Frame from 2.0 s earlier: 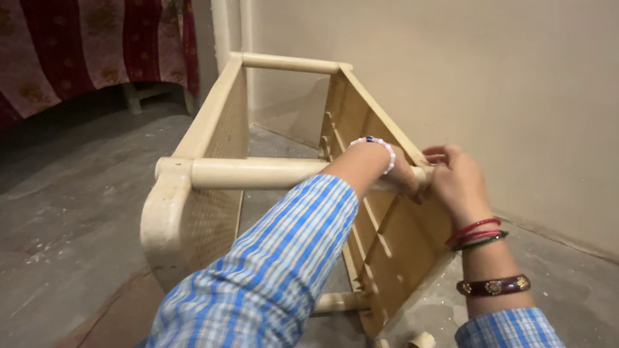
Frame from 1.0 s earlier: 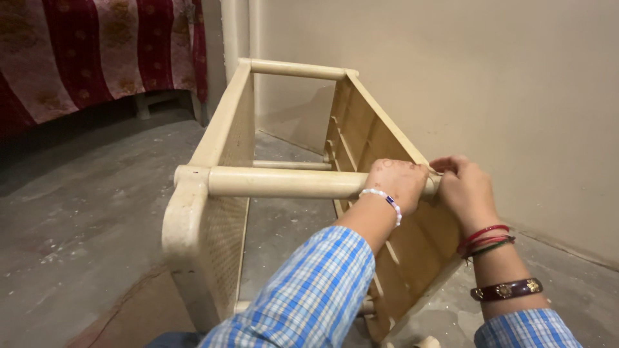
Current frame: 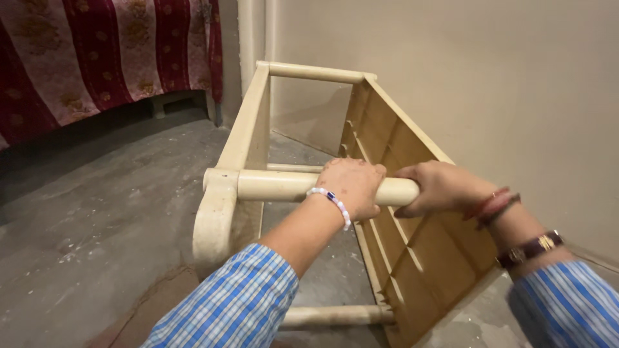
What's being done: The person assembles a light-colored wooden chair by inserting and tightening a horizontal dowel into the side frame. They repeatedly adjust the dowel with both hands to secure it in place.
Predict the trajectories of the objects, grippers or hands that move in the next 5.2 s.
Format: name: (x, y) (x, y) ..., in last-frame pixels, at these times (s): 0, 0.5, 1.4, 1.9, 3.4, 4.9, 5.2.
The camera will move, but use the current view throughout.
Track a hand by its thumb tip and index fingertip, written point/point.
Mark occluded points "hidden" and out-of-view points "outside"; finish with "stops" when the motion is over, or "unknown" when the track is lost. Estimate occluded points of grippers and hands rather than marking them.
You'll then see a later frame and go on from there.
left hand: (374, 209)/(373, 184) (368, 207)/(369, 180) (372, 207)/(380, 169) (489, 177)/(447, 157) (440, 194)/(443, 190) (440, 206)/(444, 190) (445, 207)/(448, 189)
right hand: (396, 217)/(388, 191) (393, 198)/(399, 183) (426, 195)/(423, 171) (479, 170)/(469, 162) (476, 178)/(463, 169) (477, 180)/(463, 176) (483, 179)/(467, 175)

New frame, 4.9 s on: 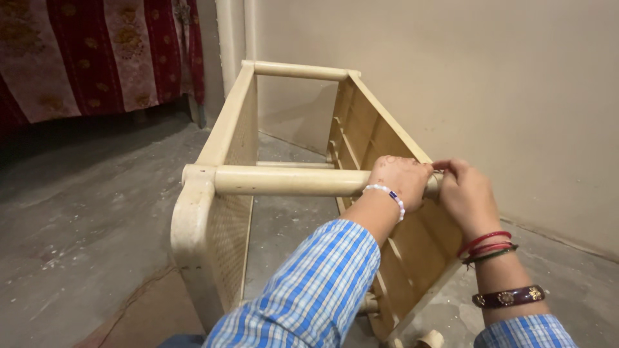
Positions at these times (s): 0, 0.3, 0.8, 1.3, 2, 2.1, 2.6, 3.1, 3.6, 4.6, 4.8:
left hand: (415, 196)/(420, 180) (420, 197)/(423, 180) (428, 213)/(417, 202) (416, 204)/(418, 186) (411, 201)/(416, 177) (409, 199)/(412, 176) (379, 212)/(370, 195) (373, 193)/(370, 176) (372, 178)/(376, 169) (363, 197)/(365, 181) (359, 189)/(366, 178)
right hand: (449, 170)/(437, 167) (456, 169)/(442, 166) (450, 172)/(442, 170) (454, 172)/(446, 172) (455, 170)/(444, 172) (450, 170)/(440, 170) (384, 212)/(381, 190) (381, 185)/(382, 173) (387, 171)/(392, 171) (372, 184)/(381, 180) (381, 180)/(385, 177)

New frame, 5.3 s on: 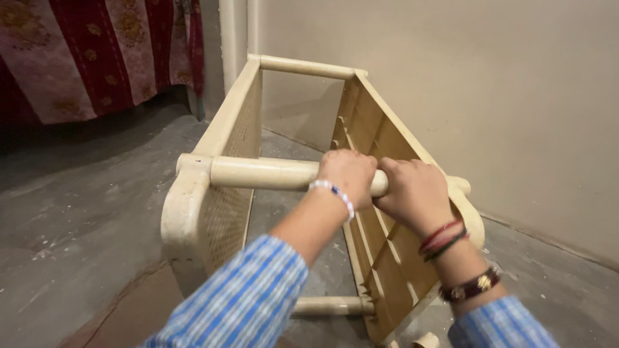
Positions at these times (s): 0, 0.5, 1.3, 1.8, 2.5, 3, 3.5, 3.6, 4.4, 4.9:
left hand: (363, 190)/(363, 178) (362, 206)/(358, 188) (363, 176)/(372, 161) (367, 209)/(361, 196) (353, 187)/(361, 165) (364, 196)/(364, 170) (418, 209)/(397, 199) (414, 206)/(400, 191) (410, 201)/(409, 171) (417, 199)/(418, 182)
right hand: (375, 188)/(383, 179) (369, 202)/(376, 183) (382, 169)/(382, 164) (368, 212)/(378, 192) (372, 175)/(372, 170) (396, 193)/(384, 168) (443, 160)/(434, 159) (442, 161)/(433, 157) (445, 160)/(429, 154) (450, 163)/(431, 158)

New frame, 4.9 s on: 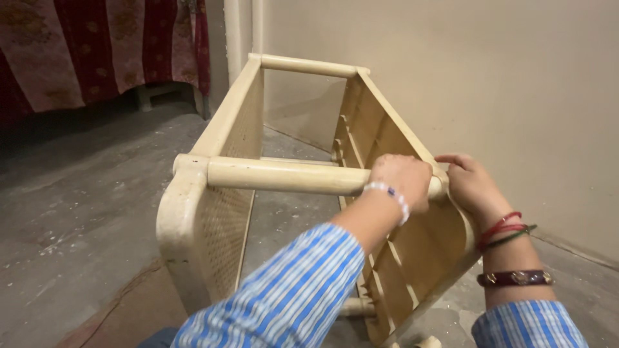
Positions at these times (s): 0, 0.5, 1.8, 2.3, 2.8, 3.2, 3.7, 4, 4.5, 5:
left hand: (418, 203)/(419, 186) (415, 200)/(425, 185) (327, 196)/(333, 170) (327, 185)/(335, 166) (323, 195)/(327, 175) (325, 183)/(330, 165) (323, 187)/(330, 167) (329, 209)/(326, 196) (324, 180)/(330, 168) (332, 203)/(338, 168)
right hand: (453, 167)/(434, 161) (457, 176)/(438, 161) (377, 184)/(380, 177) (384, 177)/(383, 172) (372, 199)/(372, 181) (378, 177)/(378, 172) (365, 191)/(371, 176) (364, 216)/(367, 196) (356, 179)/(361, 170) (364, 186)/(358, 164)

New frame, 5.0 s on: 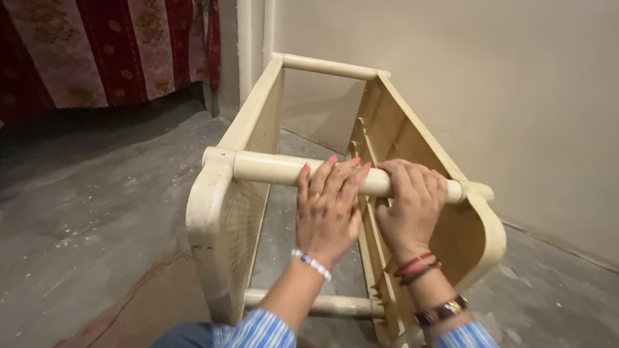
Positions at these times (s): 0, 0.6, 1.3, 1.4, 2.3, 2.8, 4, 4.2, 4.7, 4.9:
left hand: (355, 208)/(365, 172) (401, 157)/(395, 166) (415, 172)/(405, 170) (410, 169)/(402, 167) (414, 171)/(405, 170) (415, 207)/(417, 205) (449, 214)/(441, 207) (444, 212)/(440, 206) (437, 205)/(447, 189) (436, 200)/(445, 188)
right hand: (387, 191)/(383, 169) (468, 196)/(484, 179) (470, 215)/(485, 183) (471, 213)/(484, 182) (487, 221)/(487, 185) (485, 221)/(497, 193) (489, 234)/(488, 198) stops

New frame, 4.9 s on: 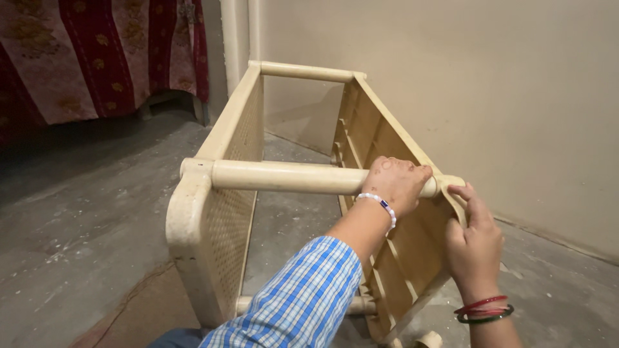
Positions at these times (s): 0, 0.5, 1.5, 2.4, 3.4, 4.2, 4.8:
left hand: (411, 193)/(419, 180) (420, 210)/(402, 188) (412, 198)/(417, 178) (379, 201)/(375, 180) (374, 183)/(379, 169) (351, 178)/(356, 166) (349, 197)/(363, 161)
right hand: (458, 221)/(456, 187) (468, 170)/(451, 171) (453, 169)/(439, 171) (389, 201)/(387, 176) (392, 176)/(391, 167) (363, 176)/(365, 166) (371, 204)/(370, 163)

